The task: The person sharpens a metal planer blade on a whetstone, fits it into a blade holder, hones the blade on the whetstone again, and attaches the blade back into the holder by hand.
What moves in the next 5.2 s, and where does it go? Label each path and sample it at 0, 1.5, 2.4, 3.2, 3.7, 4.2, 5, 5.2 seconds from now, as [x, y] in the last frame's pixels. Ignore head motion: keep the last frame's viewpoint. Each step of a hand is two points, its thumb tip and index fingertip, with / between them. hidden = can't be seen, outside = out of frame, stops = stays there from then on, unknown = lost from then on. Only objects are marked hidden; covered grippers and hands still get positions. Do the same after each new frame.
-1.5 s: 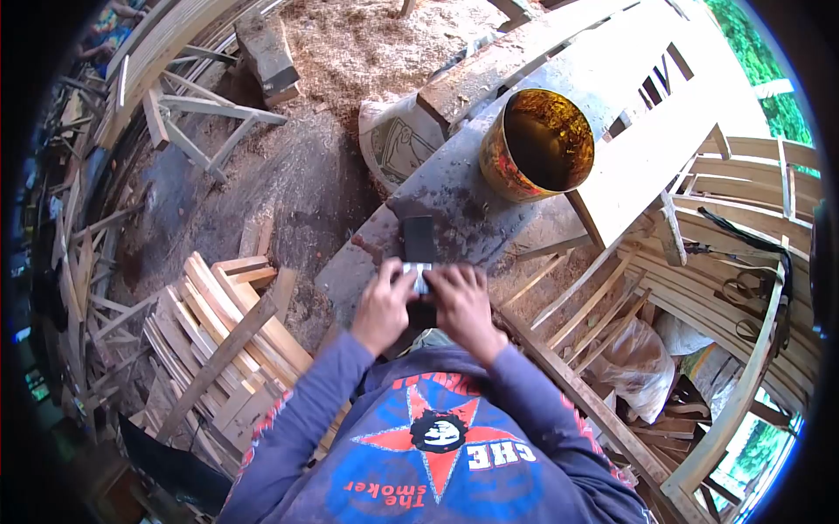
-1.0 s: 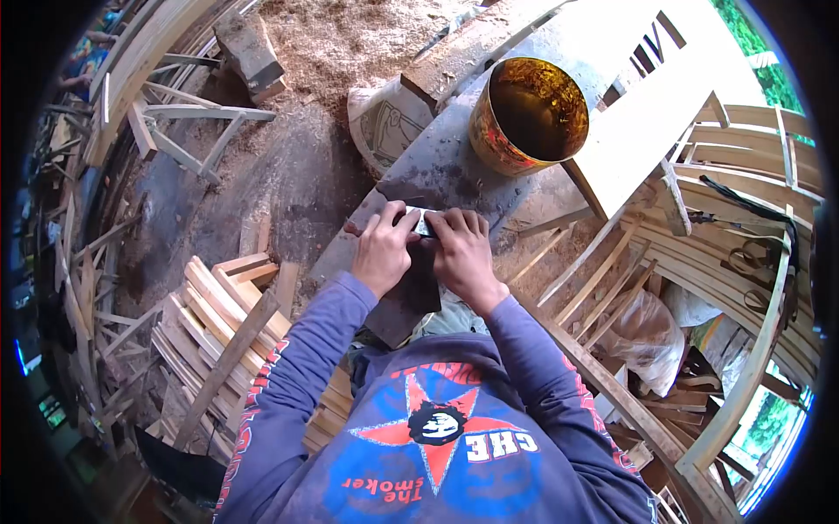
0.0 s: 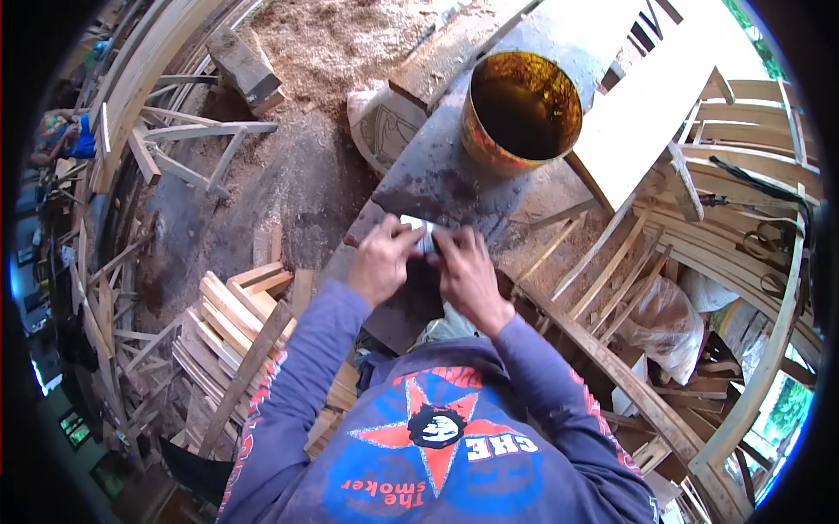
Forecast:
black plastic blade holder: [418, 237] [416, 238] [421, 389] [428, 421] [413, 419] [412, 399] [403, 376] [406, 373]
slotted metal planer blade: hidden hidden [427, 378] [434, 409] [417, 407] [418, 386] [409, 357] [413, 354]
slotted metal planer blade: hidden hidden [405, 397] [420, 432] [410, 432] [407, 414] [407, 391] [410, 388]
left hand: [412, 251]/[421, 232] [348, 243]/[313, 211] [383, 368]/[388, 362] [384, 418]/[395, 410] [365, 432]/[388, 421] [366, 419]/[382, 398] [377, 388]/[385, 383] [380, 387]/[391, 380]
right hand: [438, 261]/[437, 235] [434, 255]/[424, 225] [448, 407]/[469, 394] [455, 413]/[472, 406] [444, 402]/[454, 394] [445, 388]/[455, 375] [424, 394]/[446, 361] [426, 390]/[448, 359]

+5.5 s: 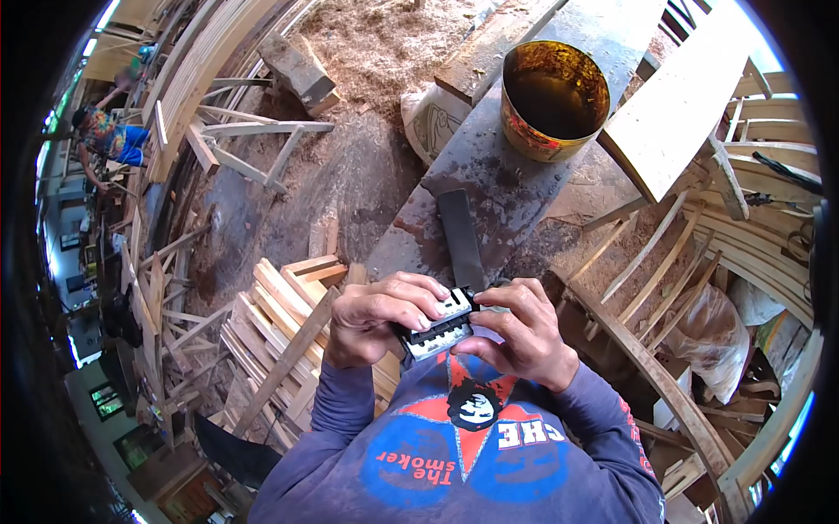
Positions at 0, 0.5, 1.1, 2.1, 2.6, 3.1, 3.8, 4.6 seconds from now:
black plastic blade holder: [437, 326] [443, 328] [443, 337] [437, 339] [428, 347] [427, 303] [431, 285] [452, 271]
slotted metal planer blade: [446, 308] [457, 307] [456, 315] [439, 325] [429, 332] hidden hidden hidden
slotted metal planer blade: [439, 342] [450, 342] [450, 350] [429, 353] [419, 357] hidden hidden hidden
left hand: [410, 341]/[420, 327] [423, 334]/[436, 327] [432, 348]/[437, 337] [414, 343]/[405, 322] [395, 333]/[398, 320] [423, 325]/[401, 282] [438, 318]/[412, 291] [450, 287]/[439, 229]
right hand: [457, 349]/[478, 318] [463, 362]/[483, 319] [456, 365]/[480, 328] [482, 355]/[497, 321] [481, 344]/[478, 321] [464, 319]/[463, 279] [446, 290]/[428, 300] [473, 282]/[444, 262]

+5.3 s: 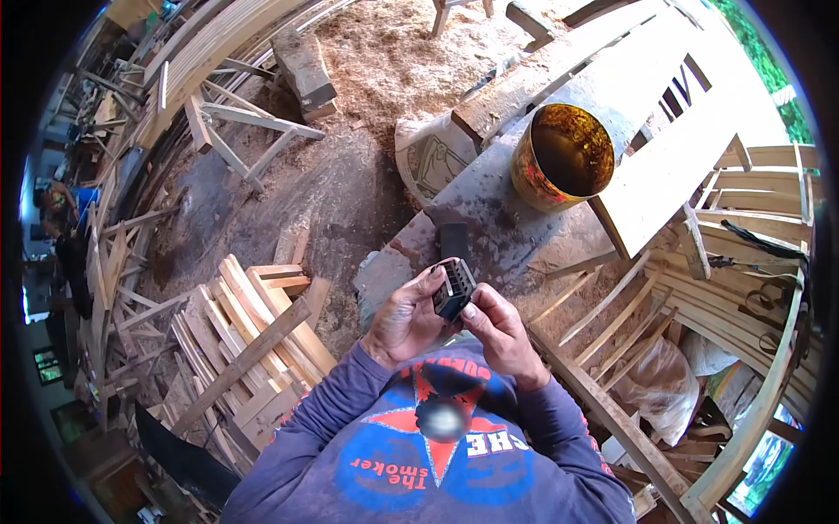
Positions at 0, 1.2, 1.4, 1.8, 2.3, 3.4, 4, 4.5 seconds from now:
black plastic blade holder: [452, 290] [441, 309] [437, 309] [436, 307] [437, 302] [458, 315] [454, 310] [427, 305]
slotted metal planer blade: hidden [448, 305] [443, 309] [438, 305] hidden [466, 322] [460, 318] hidden
left hand: [430, 268]/[457, 264] [423, 261]/[445, 259] [425, 262]/[441, 263] [430, 267]/[450, 269] [426, 268]/[445, 270] [456, 294]/[458, 271] [458, 319]/[447, 268] [406, 289]/[439, 263]
right hand: [467, 307]/[459, 312] [450, 351]/[437, 337] [443, 353]/[430, 346] [437, 346]/[432, 340] [452, 342]/[446, 324] [473, 317]/[469, 320] [471, 310]/[474, 311] [461, 290]/[456, 299]

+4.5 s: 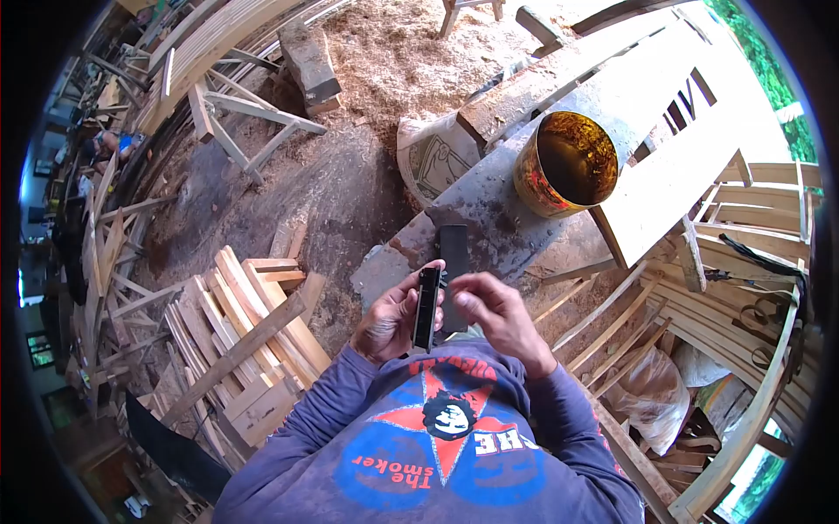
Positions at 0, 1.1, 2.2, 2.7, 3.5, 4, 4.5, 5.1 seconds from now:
black plastic blade holder: [426, 307] [426, 302] [434, 316] [443, 271] [465, 268] [454, 272] [445, 295] [409, 316]
slotted metal planer blade: hidden hidden hidden hidden hidden [476, 270] [498, 290] [452, 318]
slotted metal planer blade: hidden hidden hidden hidden hidden [459, 282] [454, 298] [418, 314]
left hand: [406, 290]/[440, 265] [414, 277]/[437, 258] [439, 285]/[450, 278] [435, 236]/[453, 237] [452, 230]/[464, 226] [449, 259]/[435, 233] [449, 301]/[419, 254] [417, 323]/[381, 274]
right hand: [461, 292]/[455, 301] [448, 282]/[447, 283] [456, 309]/[454, 302] [484, 269]/[478, 241] [490, 244]/[481, 235] [477, 281]/[474, 280] [498, 290]/[494, 289] [461, 318]/[457, 317]

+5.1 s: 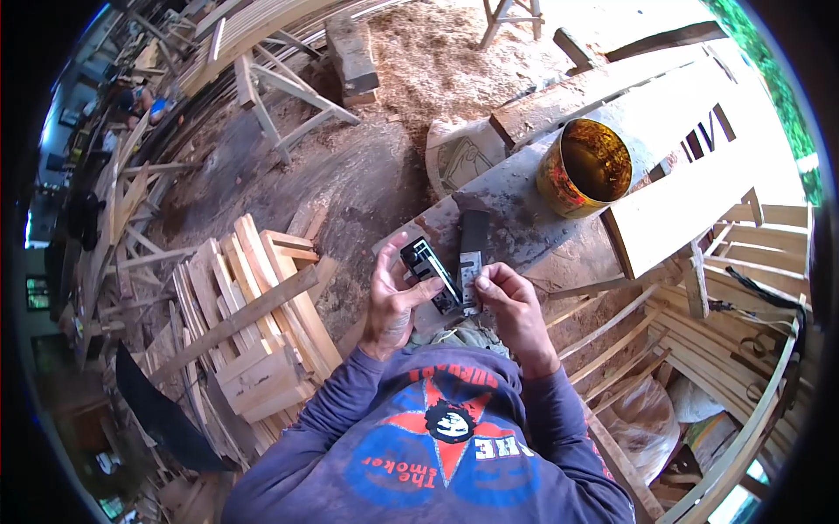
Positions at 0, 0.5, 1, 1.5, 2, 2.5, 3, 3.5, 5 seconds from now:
black plastic blade holder: [430, 275] [432, 259] [482, 247] [508, 238] [477, 238] [474, 239] [476, 244] [474, 249] [466, 236]
slotted metal planer blade: [471, 279] [441, 256] [529, 243] [538, 243] [525, 236] [518, 233] [515, 237] [514, 243] [505, 235]
slotted metal planer blade: [439, 274] [432, 277] [492, 255] [520, 249] [508, 243] [504, 237] [495, 244] [497, 247] [486, 235]
left hand: [438, 280]/[409, 234] [423, 262]/[412, 219] [479, 250]/[464, 211] [505, 243]/[491, 202] [466, 232]/[472, 206] [463, 233]/[461, 203] [465, 240]/[468, 206] [462, 245]/[467, 212] [455, 234]/[459, 203]
right hand: [480, 279]/[476, 280] [449, 266]/[457, 264] [521, 253]/[522, 243] [515, 253]/[527, 240] [508, 247]/[515, 234] [494, 243]/[504, 232] [494, 247]/[505, 238] [493, 249]/[503, 235] [486, 247]/[509, 213]

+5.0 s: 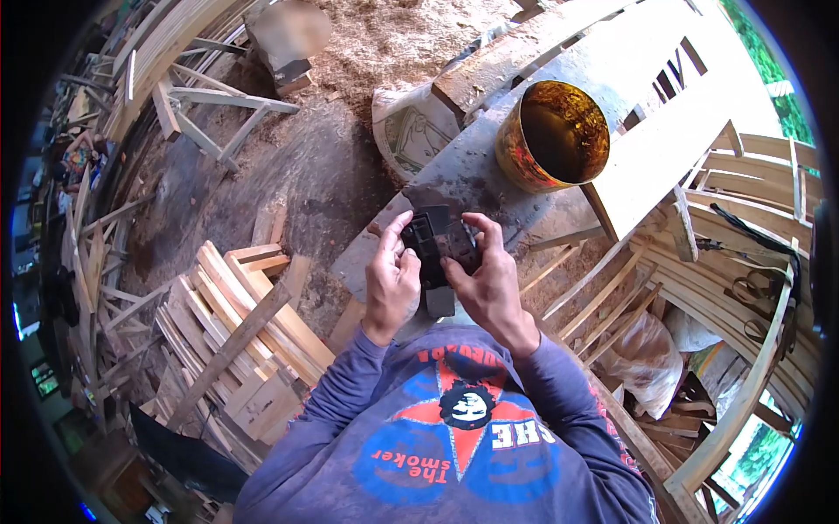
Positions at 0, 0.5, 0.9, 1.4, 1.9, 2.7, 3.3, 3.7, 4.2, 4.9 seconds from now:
black plastic blade holder: [425, 252] [367, 259] [400, 262] [420, 267] [411, 291] [421, 288] [413, 286] [412, 286] [400, 274] [410, 267]
slotted metal planer blade: [468, 244] [469, 251] [477, 246] [458, 267] [480, 285] [460, 294] [451, 298] [449, 298] [461, 264] [458, 267]
slotted metal planer blade: [446, 252] [447, 265] [442, 264] [442, 264] [442, 264] [442, 264] [442, 264] [442, 264] [442, 261] [432, 266]
left hand: [411, 253]/[409, 213] [352, 259]/[345, 227] [387, 260]/[384, 226] [410, 254]/[412, 222] [402, 282]/[402, 249] [410, 281]/[408, 251] [405, 275]/[403, 249] [402, 275]/[399, 248] [385, 269]/[387, 248] [396, 261]/[396, 240]
right hand: [449, 262]/[469, 216] [444, 264]/[468, 235] [459, 249]/[475, 238] [439, 274]/[444, 264] [448, 291]/[455, 277] [443, 296]/[437, 304] [435, 311]/[429, 306] [431, 312]/[426, 308] [447, 268]/[460, 258] [433, 277]/[436, 271]

